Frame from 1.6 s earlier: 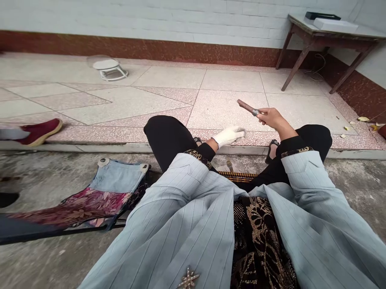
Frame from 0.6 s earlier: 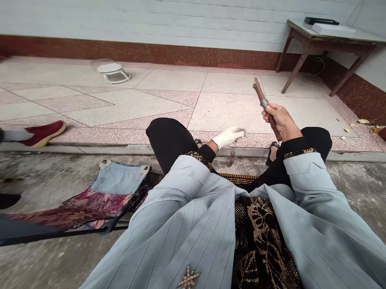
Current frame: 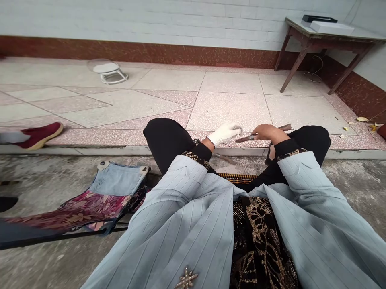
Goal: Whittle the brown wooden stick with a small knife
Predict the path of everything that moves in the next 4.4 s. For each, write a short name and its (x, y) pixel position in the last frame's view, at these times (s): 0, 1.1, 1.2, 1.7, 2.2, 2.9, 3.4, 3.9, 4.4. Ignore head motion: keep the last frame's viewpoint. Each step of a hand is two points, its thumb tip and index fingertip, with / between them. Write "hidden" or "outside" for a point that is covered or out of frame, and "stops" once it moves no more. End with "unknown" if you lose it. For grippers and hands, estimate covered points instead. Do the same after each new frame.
brown wooden stick wrapped with wire: (262, 134) (261, 134) (260, 145) (265, 107) (265, 107) (257, 107) (260, 121) (254, 136) (252, 123)
small gray wire coil: (238, 129) hidden hidden (242, 132) (244, 137) (241, 124) (241, 132) stops
small curved twig: (226, 159) (234, 168) (234, 165) hidden hidden hidden (229, 167) stops
left hand: (241, 133)/(242, 136) (244, 145)/(244, 146) (244, 145)/(244, 145) (248, 134)/(247, 139) (249, 137)/(250, 141) (244, 126)/(247, 127) (245, 137)/(246, 138) (246, 137)/(245, 139) (246, 134)/(246, 136)
right hand: (254, 139)/(252, 139) (255, 139)/(253, 139) (256, 149)/(253, 149) (262, 103)/(262, 107) (259, 102)/(257, 105) (252, 104)/(249, 106) (255, 123)/(252, 121) (258, 141)/(247, 138) (252, 128)/(249, 129)

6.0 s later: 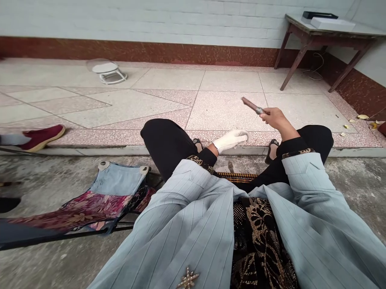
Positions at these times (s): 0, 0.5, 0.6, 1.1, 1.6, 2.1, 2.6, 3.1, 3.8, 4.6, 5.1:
brown wooden stick wrapped with wire: (263, 113) (260, 142) (254, 145) (256, 120) (257, 147) (263, 110) (264, 133) (258, 114) (257, 146) (256, 122) (255, 147)
small gray wire coil: (244, 136) (239, 131) (236, 128) (241, 136) (240, 137) (241, 135) (239, 133) (237, 129) (242, 138) stops
left hand: (248, 138)/(249, 142) (241, 132)/(241, 136) (240, 130)/(240, 134) (246, 138)/(246, 143) (242, 142)/(241, 144) (248, 138)/(247, 143) (242, 137)/(243, 141) (240, 130)/(241, 135) (244, 143)/(244, 144) (244, 137)/(244, 142) (243, 140)/(243, 143)
right hand: (260, 115)/(259, 116) (257, 147)/(254, 148) (255, 150)/(250, 150) (254, 123)/(253, 122) (255, 150)/(252, 152) (259, 110)/(258, 112) (258, 138)/(258, 138) (255, 117)/(255, 119) (256, 151)/(254, 152) (255, 125)/(253, 126) (257, 152)/(253, 153)

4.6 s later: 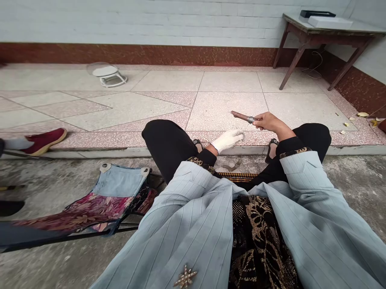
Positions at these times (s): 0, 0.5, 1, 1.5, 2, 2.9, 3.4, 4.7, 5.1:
brown wooden stick wrapped with wire: (255, 121) (254, 146) (257, 113) (260, 140) (257, 113) (249, 125) (258, 133) (260, 135) (251, 124)
small gray wire coil: (240, 135) (240, 136) (237, 132) (237, 138) (235, 133) (232, 133) (237, 142) (236, 135) (233, 132)
small curved twig: hidden (226, 165) (234, 160) (238, 163) (235, 164) (231, 167) (227, 168) (231, 160) (227, 165)
left hand: (243, 137)/(243, 141) (242, 140)/(242, 143) (242, 134)/(241, 139) (240, 142)/(240, 145) (240, 135)/(240, 140) (237, 135)/(237, 140) (241, 145)/(240, 149) (238, 138)/(239, 142) (237, 134)/(237, 138)
right hand: (254, 124)/(252, 126) (256, 151)/(252, 152) (254, 116)/(252, 117) (256, 146)/(253, 146) (253, 112)/(250, 114) (248, 129)/(245, 130) (250, 136)/(249, 135) (253, 140)/(251, 139) (250, 128)/(245, 127)

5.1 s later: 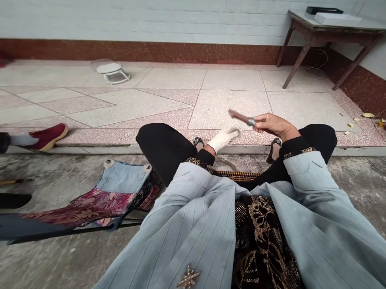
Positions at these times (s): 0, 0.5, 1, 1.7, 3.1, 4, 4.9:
brown wooden stick wrapped with wire: (254, 123) (261, 132) (254, 124) (262, 134) (254, 147) (263, 125) (256, 119)
small gray wire coil: (236, 131) (241, 141) (237, 130) (239, 136) (239, 142) (239, 136) (240, 137)
small curved twig: (229, 164) (236, 166) (232, 167) (223, 164) hidden (240, 162) hidden
left hand: (240, 132)/(240, 137) (245, 145)/(244, 148) (242, 133)/(242, 138) (242, 139)/(242, 144) (245, 145)/(243, 146) (244, 139)/(244, 143) (246, 139)/(246, 144)
right hand: (253, 127)/(248, 126) (253, 135)/(252, 134) (253, 129)/(248, 128) (256, 138)/(253, 137) (255, 152)/(250, 153) (258, 127)/(256, 124) (252, 122)/(251, 122)

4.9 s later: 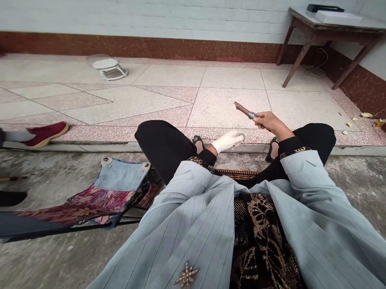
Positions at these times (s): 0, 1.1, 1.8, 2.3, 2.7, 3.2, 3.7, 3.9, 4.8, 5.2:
brown wooden stick wrapped with wire: (256, 118) (252, 108) (256, 98) (256, 113) (253, 116) (258, 103) (252, 136) (255, 109) (251, 138) (256, 105)
small gray wire coil: (240, 136) (239, 127) (233, 119) (235, 124) (236, 119) (237, 123) (234, 119) (236, 119) (237, 126) (238, 119)
small curved twig: hidden hidden (228, 160) (222, 157) (225, 158) (228, 168) (230, 162) (227, 163) stops
left hand: (245, 138)/(246, 143) (245, 127)/(246, 133) (240, 121)/(239, 127) (239, 128)/(238, 131) (239, 120)/(238, 124) (242, 127)/(242, 131) (239, 122)/(238, 126) (241, 120)/(240, 125) (243, 131)/(241, 132) (243, 119)/(244, 125)
right hand: (252, 121)/(251, 120) (248, 111)/(247, 111) (256, 102)/(251, 103) (252, 115)/(250, 113) (252, 122)/(247, 122) (256, 105)/(254, 106) (254, 141)/(251, 142) (252, 114)/(249, 114) (254, 143)/(248, 144) (252, 107)/(252, 108)

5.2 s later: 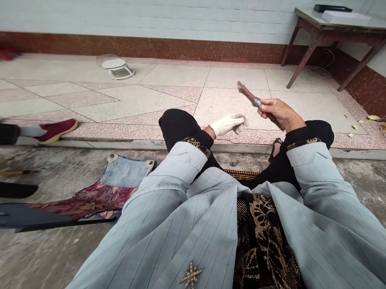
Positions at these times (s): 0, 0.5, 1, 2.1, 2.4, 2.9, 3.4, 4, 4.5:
brown wooden stick wrapped with wire: (260, 105) (262, 102) (257, 104) (256, 134) (266, 102) (266, 126) (259, 110) (267, 116) (256, 119)
small gray wire coil: (241, 119) (244, 116) (241, 117) (243, 126) (243, 123) (243, 128) (243, 123) (244, 127) hidden
left hand: (246, 119)/(247, 125) (246, 118)/(249, 119) (243, 118)/(246, 122) (244, 128)/(246, 132) (247, 125)/(248, 130) (246, 131)/(245, 134) (247, 124)/(248, 130) (247, 130)/(247, 134) (243, 122)/(244, 125)
right hand: (256, 107)/(255, 108) (257, 103)/(258, 105) (254, 108)/(253, 108) (260, 140)/(254, 140) (260, 103)/(261, 105) (259, 131)/(255, 130) (257, 113)/(256, 114) (260, 118)/(259, 116) (256, 126)/(252, 126)

